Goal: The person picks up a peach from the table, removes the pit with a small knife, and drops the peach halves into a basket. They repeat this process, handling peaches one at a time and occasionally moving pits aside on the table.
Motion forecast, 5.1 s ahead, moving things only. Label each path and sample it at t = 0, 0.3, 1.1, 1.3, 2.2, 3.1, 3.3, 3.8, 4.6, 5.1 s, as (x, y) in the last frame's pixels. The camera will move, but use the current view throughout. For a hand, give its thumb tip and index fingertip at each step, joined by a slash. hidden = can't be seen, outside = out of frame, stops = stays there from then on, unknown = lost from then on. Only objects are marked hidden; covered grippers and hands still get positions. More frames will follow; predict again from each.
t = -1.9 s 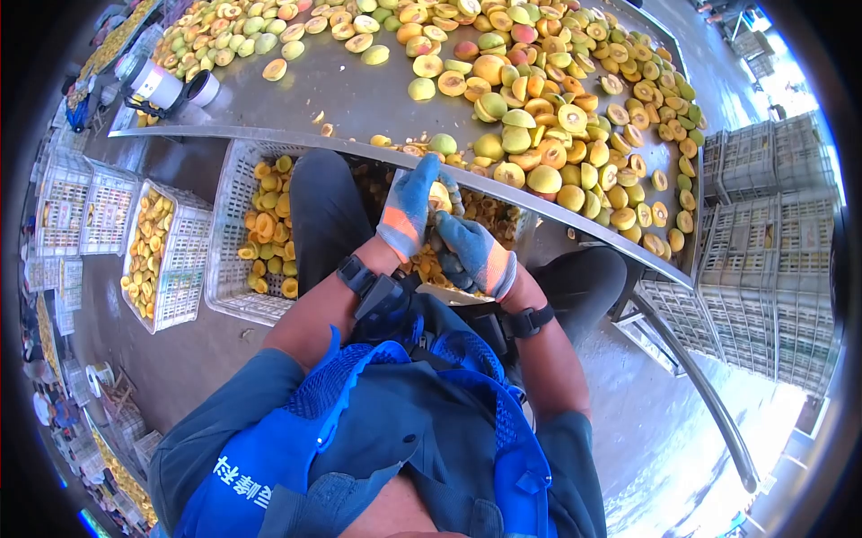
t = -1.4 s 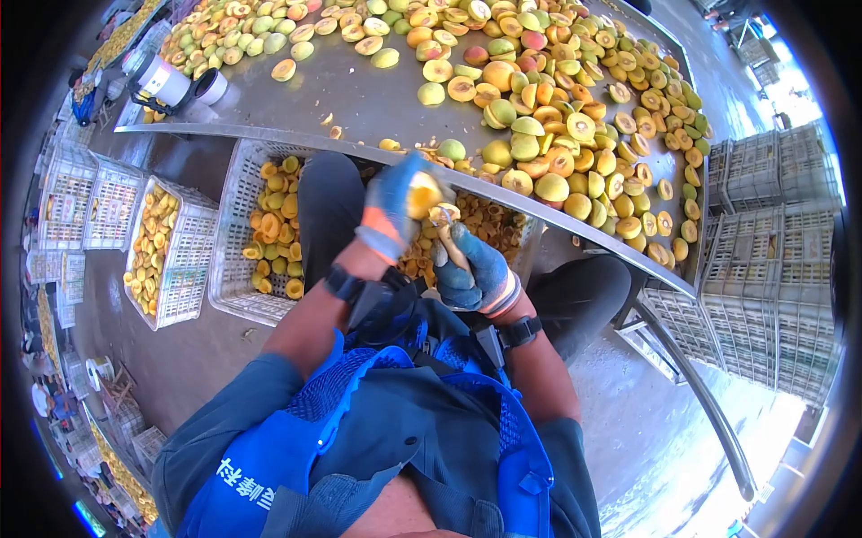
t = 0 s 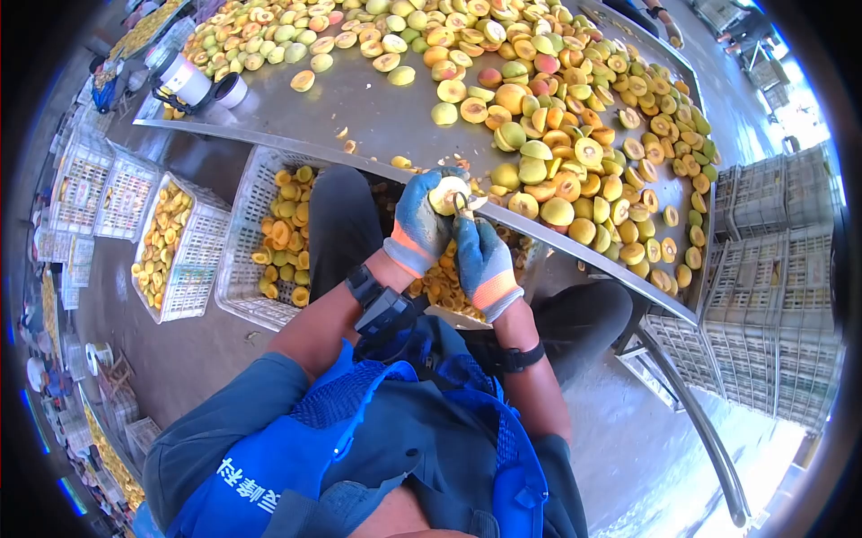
small pitting knife: (463, 211) (456, 216) (453, 227) (453, 228) (450, 231) (446, 237) (445, 236) (449, 269) (457, 262) (491, 249)
green-skinned peach half: (448, 196) (447, 208) (450, 213) (450, 214) (449, 217) (446, 222) (445, 220) (449, 242) hidden hidden
left hand: (437, 180)/(453, 171) (438, 194)/(458, 189) (432, 192)/(451, 196) (446, 201)/(451, 199) (436, 203)/(449, 202) (439, 213)/(449, 212) (434, 201)/(448, 209) (447, 206)/(461, 235) (423, 119)/(417, 106) (491, 123)/(479, 106)
right hand: (460, 227)/(456, 235) (453, 228)/(453, 233) (451, 239)/(453, 242) (450, 238)/(452, 241) (447, 241)/(447, 244) (441, 243)/(430, 250) (441, 242)/(428, 252) (459, 257)/(444, 285) (455, 272)/(455, 280) (484, 259)/(481, 262)

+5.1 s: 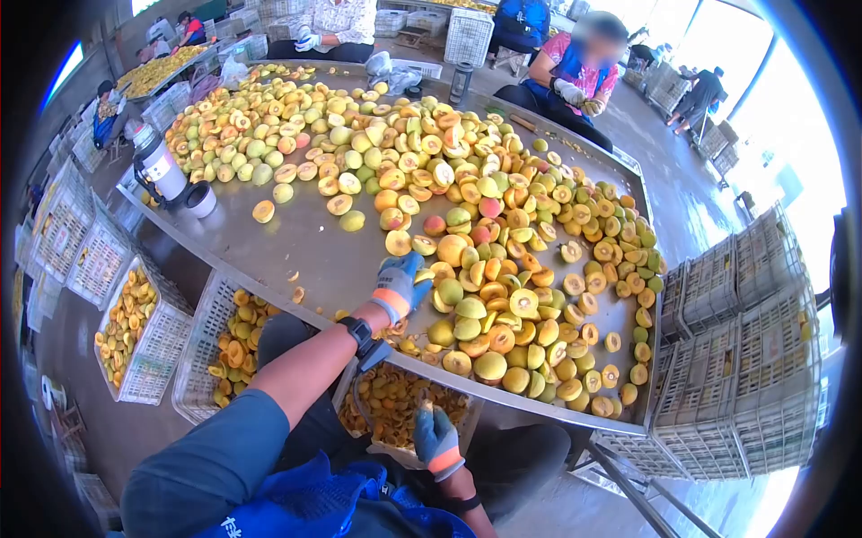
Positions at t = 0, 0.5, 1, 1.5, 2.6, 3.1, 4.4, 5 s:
small pitting knife: (426, 403) (431, 385) (411, 406) (381, 397) (385, 403) (381, 409) (373, 426) (407, 420)
yellow peach half: (423, 277) (399, 323) (368, 381) (364, 393) (380, 398) (377, 400) (269, 352) hidden
yellow-green peach half: (448, 292) (448, 292) (448, 292) (448, 292) (448, 292) (448, 292) (448, 292) (429, 296)
left hand: (429, 281)/(419, 264) (409, 380)/(419, 371) (357, 362)/(376, 363) (353, 372)/(371, 369) (370, 385)/(383, 381) (368, 368)/(384, 384) (261, 339)/(271, 336) (450, 310)/(463, 286)
right hand: (419, 413)/(416, 414) (413, 392)/(421, 383) (398, 424)/(397, 411) (379, 413)/(379, 408) (385, 416)/(372, 417) (379, 418)/(372, 424) (377, 435)/(380, 441) (407, 432)/(409, 435)

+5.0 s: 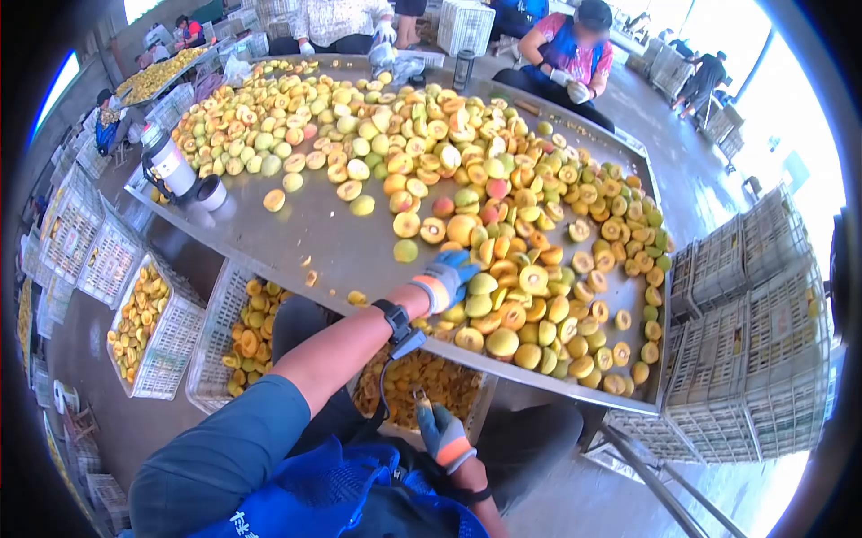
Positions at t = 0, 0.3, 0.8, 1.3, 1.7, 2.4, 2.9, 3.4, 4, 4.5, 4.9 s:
small pitting knife: (420, 398) (430, 393) (414, 360) (401, 371) (400, 369) (398, 377) (400, 387) (406, 413) (400, 403) (411, 404) (425, 396)
yellow-green peach half: (436, 278) (429, 277) (395, 341) (382, 364) (381, 367) (390, 367) (394, 374) (403, 394) (399, 383) (236, 304) hidden
left hand: (460, 288)/(473, 264) (437, 275)/(436, 262) (371, 319)/(394, 315) (368, 346)/(388, 339) (370, 347)/(387, 341) (377, 346)/(396, 349) (382, 352)/(404, 361) (397, 369)/(419, 384) (396, 351)/(419, 370) (252, 300)/(242, 284) (424, 303)/(419, 282)
right hand: (421, 410)/(422, 413) (427, 400)/(424, 403) (411, 376)/(406, 375) (398, 383)/(399, 387) (395, 383)/(392, 386) (394, 384)/(386, 391) (398, 393)/(391, 411) (414, 401)/(401, 427) (413, 392)/(395, 416) (405, 409)/(409, 414) (421, 404)/(421, 405)

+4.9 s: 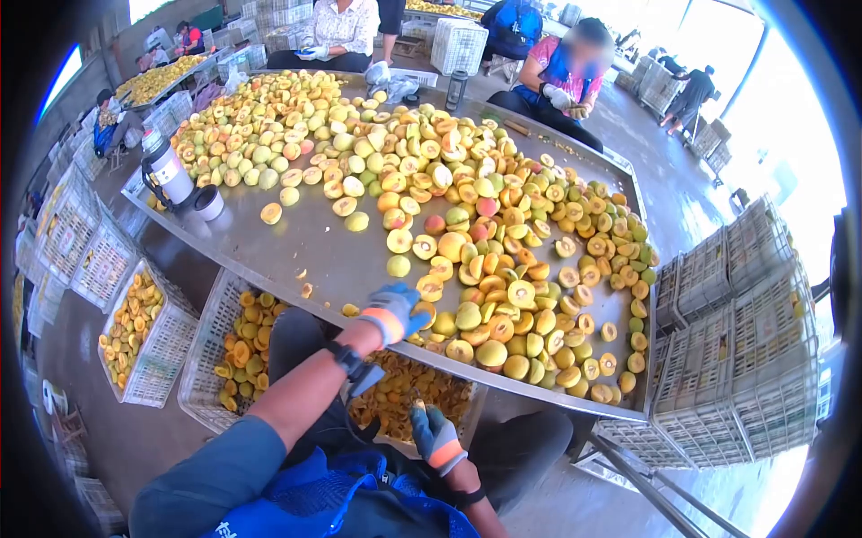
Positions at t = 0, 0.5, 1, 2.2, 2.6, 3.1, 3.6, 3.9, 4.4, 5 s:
small pitting knife: (418, 405) (434, 388) (399, 382) (392, 392) (392, 398) (396, 420) (378, 415) (367, 411) (409, 409) (416, 353)
orange-yellow peach half: (423, 315) (410, 323) (379, 370) (392, 377) (394, 382) (398, 394) (378, 387) (284, 341) hidden hidden
yellow peach half: (430, 288) (430, 288) (430, 288) (430, 288) (430, 288) (430, 288) (430, 288) (430, 288) (430, 288) (392, 330)
left hand: (416, 315)/(412, 295) (413, 320)/(412, 307) (364, 345)/(391, 348) (381, 353)/(404, 365) (381, 355)/(402, 369) (390, 367)/(411, 386) (370, 361)/(390, 375) (267, 318)/(288, 321) (405, 287)/(398, 267) (377, 313)/(403, 311)
right hand: (413, 413)/(413, 414) (427, 402)/(423, 403) (398, 397)/(395, 395) (401, 395)/(388, 418) (395, 398)/(388, 422) (403, 406)/(391, 429) (387, 407)/(374, 430) (380, 421)/(372, 439) (406, 418)/(416, 417) (410, 373)/(405, 364)

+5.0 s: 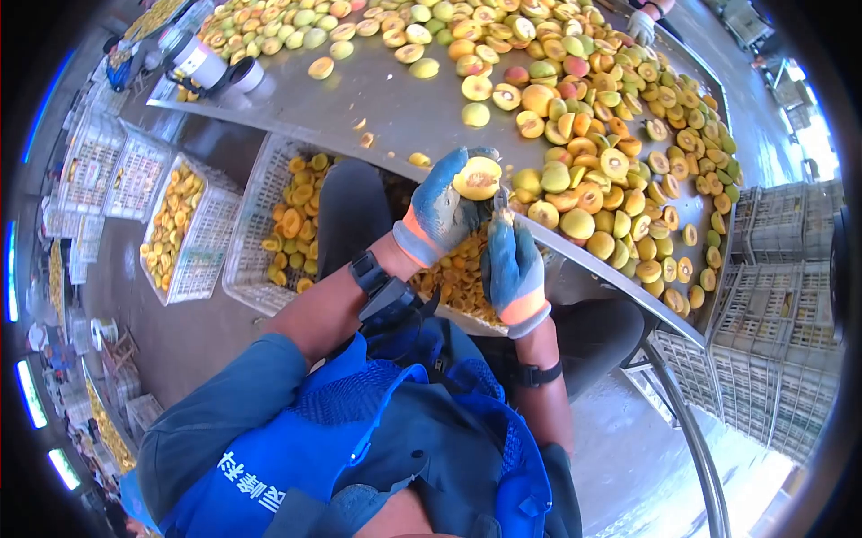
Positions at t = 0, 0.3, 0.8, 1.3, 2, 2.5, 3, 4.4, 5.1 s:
small pitting knife: (502, 210) (474, 231) (464, 238) (462, 248) (473, 283) (463, 281) (495, 243) (463, 242) (472, 279)
yellow peach half: (477, 178) (446, 219) (454, 229) (459, 232) (470, 245) hidden hidden hidden hidden
pale green peach half: (475, 114) (475, 114) (475, 114) (475, 114) (475, 114) (475, 114) (469, 121) (464, 225) (467, 234)
left hand: (458, 157)/(490, 157) (434, 196)/(457, 190) (441, 209)/(458, 204) (441, 203)/(465, 214) (460, 200)/(485, 224) (395, 131)/(390, 109) (466, 106)/(480, 111) (446, 186)/(469, 207) (467, 194)/(485, 222)
right hand: (493, 233)/(487, 223) (469, 247)/(463, 247) (458, 252)/(450, 257) (455, 259)/(446, 265) (489, 270)/(465, 298) (460, 288)/(465, 294) (490, 256)/(482, 255) (465, 248)/(453, 268) (485, 267)/(467, 299)

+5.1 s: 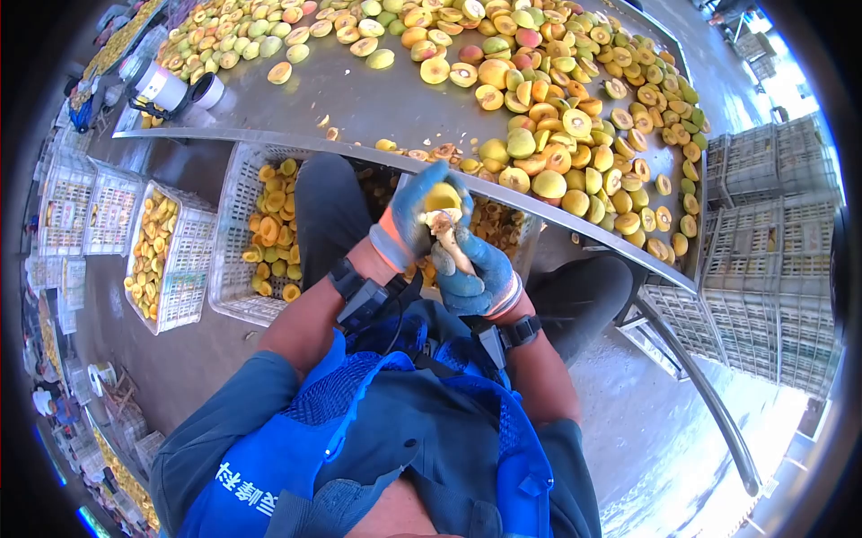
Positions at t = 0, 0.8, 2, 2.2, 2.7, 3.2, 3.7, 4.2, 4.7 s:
small pitting knife: (451, 245) (468, 263) (449, 210) (444, 213) (445, 215) (445, 213) (442, 218) stops
yellow peach half: (493, 151) hidden (433, 201) (431, 203) (427, 204) (423, 203) (422, 201) (425, 206) (431, 208)
left hand: (435, 164)/(456, 189) (510, 156)/(501, 131) (429, 184)/(444, 181) (420, 181)/(437, 179) (413, 178)/(437, 181) (407, 176)/(433, 177) (410, 177)/(430, 177) (411, 182)/(433, 185) (417, 183)/(434, 190)
right hand: (462, 231)/(449, 265) (469, 268)/(474, 274) (444, 226)/(436, 238) (440, 226)/(436, 237) (439, 231)/(438, 237) (438, 230)/(438, 238) (434, 232)/(435, 238) stops

